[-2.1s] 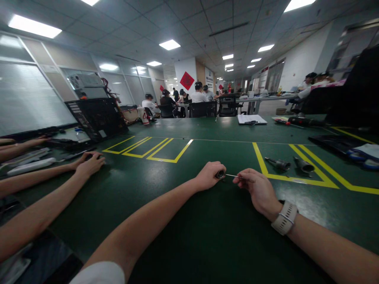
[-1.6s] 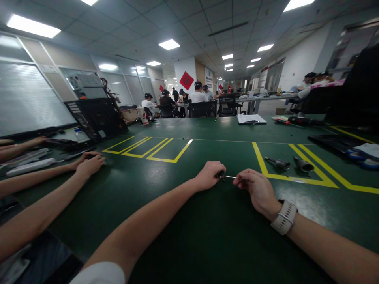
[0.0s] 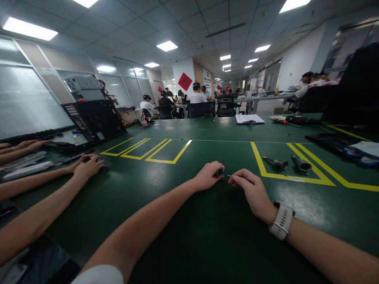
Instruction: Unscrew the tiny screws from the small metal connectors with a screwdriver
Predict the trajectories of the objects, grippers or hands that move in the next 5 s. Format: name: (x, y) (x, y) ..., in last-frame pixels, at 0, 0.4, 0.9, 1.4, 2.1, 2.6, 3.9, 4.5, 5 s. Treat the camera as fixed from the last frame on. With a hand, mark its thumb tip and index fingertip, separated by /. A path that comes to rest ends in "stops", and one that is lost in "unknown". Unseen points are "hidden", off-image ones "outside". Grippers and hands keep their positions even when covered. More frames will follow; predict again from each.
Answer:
small metal connector: (219, 173) (219, 174) (219, 175) (218, 172) (208, 162) (211, 162) (216, 166) (220, 178) (223, 199)
purple-handled screwdriver: (238, 179) (240, 176) (240, 177) (240, 177) (241, 178) (245, 179) (234, 179) (246, 185) (264, 201)
left hand: (223, 178)/(223, 174) (226, 180)/(224, 176) (223, 178)/(224, 177) (219, 175)/(221, 175) (213, 164)/(211, 158) (212, 167)/(213, 156) (218, 170)/(219, 162) (224, 180)/(223, 172) (230, 204)/(227, 188)
right hand: (233, 176)/(232, 181) (240, 172)/(239, 175) (237, 173)/(237, 176) (240, 172)/(240, 175) (241, 170)/(241, 178) (241, 174)/(242, 184) (228, 178)/(227, 180) (236, 178)/(238, 190) (246, 191)/(261, 215)

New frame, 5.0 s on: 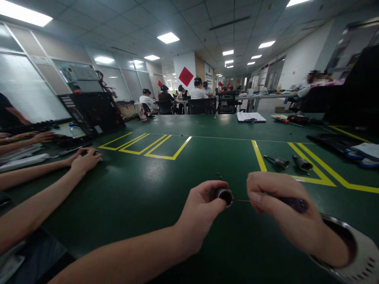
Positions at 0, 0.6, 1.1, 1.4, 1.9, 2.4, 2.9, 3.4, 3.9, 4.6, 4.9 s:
small metal connector: (224, 197) (225, 203) (225, 206) (233, 215) (235, 217) (232, 211) (228, 203) (226, 205) stops
purple-handled screwdriver: (271, 202) (275, 219) (272, 180) (244, 173) (238, 178) (248, 180) (266, 196) (267, 211) (264, 213) (261, 210) (262, 206)
tiny screw: (221, 177) (221, 177) (221, 177) (221, 177) (221, 177) (231, 187) hidden hidden hidden hidden hidden
left hand: (232, 203)/(229, 186) (229, 208)/(231, 190) (231, 207)/(233, 196) (238, 226)/(238, 204) (242, 231)/(238, 207) (234, 216)/(237, 203) (235, 203)/(234, 195) (232, 207)/(234, 197) (231, 208)/(236, 195) (231, 206)/(234, 192) (230, 204)/(233, 191)
right hand: (252, 190)/(268, 216) (252, 205)/(269, 230) (260, 172)/(266, 191) (239, 168)/(240, 178) (234, 173)/(236, 183) (242, 172)/(246, 184) (249, 188)/(267, 211) (247, 203)/(257, 224) (244, 205)/(252, 225) (242, 203)/(253, 222) (244, 198)/(258, 219)

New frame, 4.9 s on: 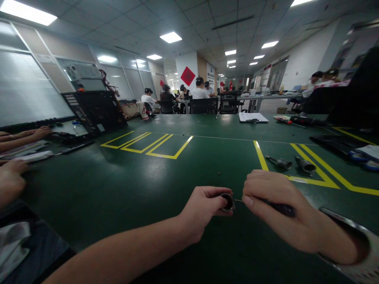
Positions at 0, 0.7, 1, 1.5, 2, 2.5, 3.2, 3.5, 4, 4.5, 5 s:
small metal connector: (226, 202) (225, 200) (224, 199) (223, 197) (233, 204) (241, 210) (244, 217) (241, 212) (222, 186) (219, 183) (221, 187)
purple-handled screwdriver: (265, 205) (262, 212) (260, 209) (255, 202) (244, 163) (237, 168) (238, 170) (236, 170) (249, 170) (249, 182) (247, 187)
tiny screw: (219, 174) (219, 174) (219, 174) (219, 174) (219, 174) (219, 174) (219, 174) (219, 174) (227, 177) hidden hidden
left hand: (232, 203)/(235, 191) (230, 202)/(232, 189) (229, 200)/(232, 188) (228, 197)/(232, 189) (242, 219)/(234, 193) (251, 219)/(244, 202) (254, 231)/(247, 208) (248, 223)/(240, 201) (225, 194)/(223, 180) (222, 188)/(219, 178) (222, 186)/(224, 181)
right hand: (247, 197)/(261, 218) (243, 204)/(249, 221) (243, 202)/(250, 219) (240, 194)/(246, 212) (242, 160)/(243, 162) (233, 164)/(233, 166) (233, 164)/(235, 168) (231, 166)/(233, 171) (243, 165)/(246, 172) (239, 179)/(243, 190) (235, 184)/(240, 194)

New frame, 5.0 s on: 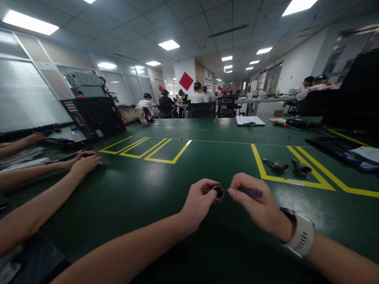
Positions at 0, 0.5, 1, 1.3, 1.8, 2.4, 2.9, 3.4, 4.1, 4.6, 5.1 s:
small metal connector: (218, 192) (216, 192) (206, 165) (213, 165) (214, 171) (214, 171) (214, 172) (214, 172) (217, 175) (219, 180) (219, 179)
purple-handled screwdriver: (243, 192) (242, 193) (245, 174) (237, 174) (236, 181) (234, 179) (234, 180) (235, 179) (242, 184) (245, 185) (241, 186)
left hand: (219, 191)/(222, 186) (218, 190)/(221, 185) (209, 171)/(209, 162) (217, 171)/(214, 161) (221, 177)/(217, 173) (223, 176)/(217, 174) (222, 176)/(217, 175) (222, 177)/(217, 174) (220, 178)/(220, 177) (225, 187)/(223, 183) (224, 183)/(222, 181)
right hand: (230, 189)/(236, 200) (231, 190)/(236, 200) (238, 169)/(240, 174) (240, 166)/(236, 173) (229, 179)/(228, 182) (232, 176)/(230, 178) (232, 176)/(230, 180) (234, 176)/(233, 179) (240, 175)/(240, 184) (241, 174)/(242, 185) (235, 180)/(236, 191)

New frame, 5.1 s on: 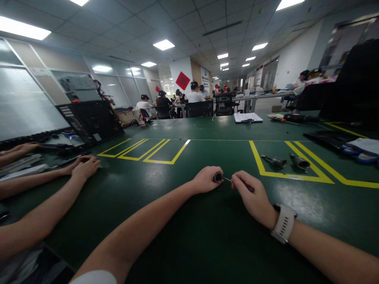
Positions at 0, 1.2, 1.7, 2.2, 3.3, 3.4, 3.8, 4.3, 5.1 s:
small metal connector: (218, 177) (217, 176) (217, 175) (216, 173) (213, 171) stops
purple-handled screwdriver: (239, 184) (239, 177) (242, 179) (243, 179) (233, 175) (233, 174) (234, 177) (233, 176) (242, 181)
left hand: (223, 181)/(221, 180) (221, 180)/(220, 179) (219, 178)/(219, 177) (222, 179)/(220, 175) (219, 175)/(217, 174) (219, 175)/(217, 174) (218, 178)/(217, 178) stops
right hand: (233, 178)/(234, 189) (239, 168)/(237, 177) (242, 169)/(241, 178) (242, 170)/(241, 179) (234, 169)/(232, 174) (235, 169)/(232, 173) (235, 169)/(233, 174) (234, 170)/(232, 174) (239, 170)/(241, 179)

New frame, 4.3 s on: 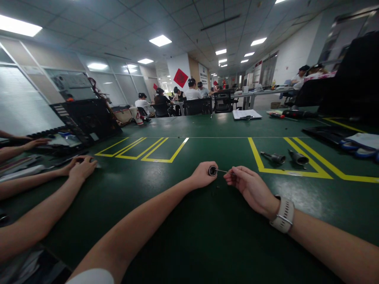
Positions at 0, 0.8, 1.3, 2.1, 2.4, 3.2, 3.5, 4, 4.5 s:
small metal connector: (213, 170) (212, 171) (214, 173) (214, 172) (202, 159) (204, 169) (205, 205) (195, 193) (226, 213)
purple-handled screwdriver: (232, 174) (241, 178) (235, 176) (241, 182) (231, 178) (217, 194) (229, 269) (289, 220) (282, 248)
left hand: (216, 175)/(216, 175) (217, 177)/(216, 174) (214, 177)/(217, 176) (214, 174)/(216, 171) (208, 161)/(205, 158) (217, 171)/(212, 169) (228, 210)/(220, 201) (215, 200)/(209, 188) (230, 224)/(234, 201)
right hand: (233, 167)/(231, 172) (238, 167)/(239, 177) (233, 169)/(231, 176) (234, 171)/(235, 183) (223, 179)/(222, 180) (221, 205)/(217, 209) (224, 274)/(225, 281) (275, 225)/(270, 221) (264, 231)/(282, 265)

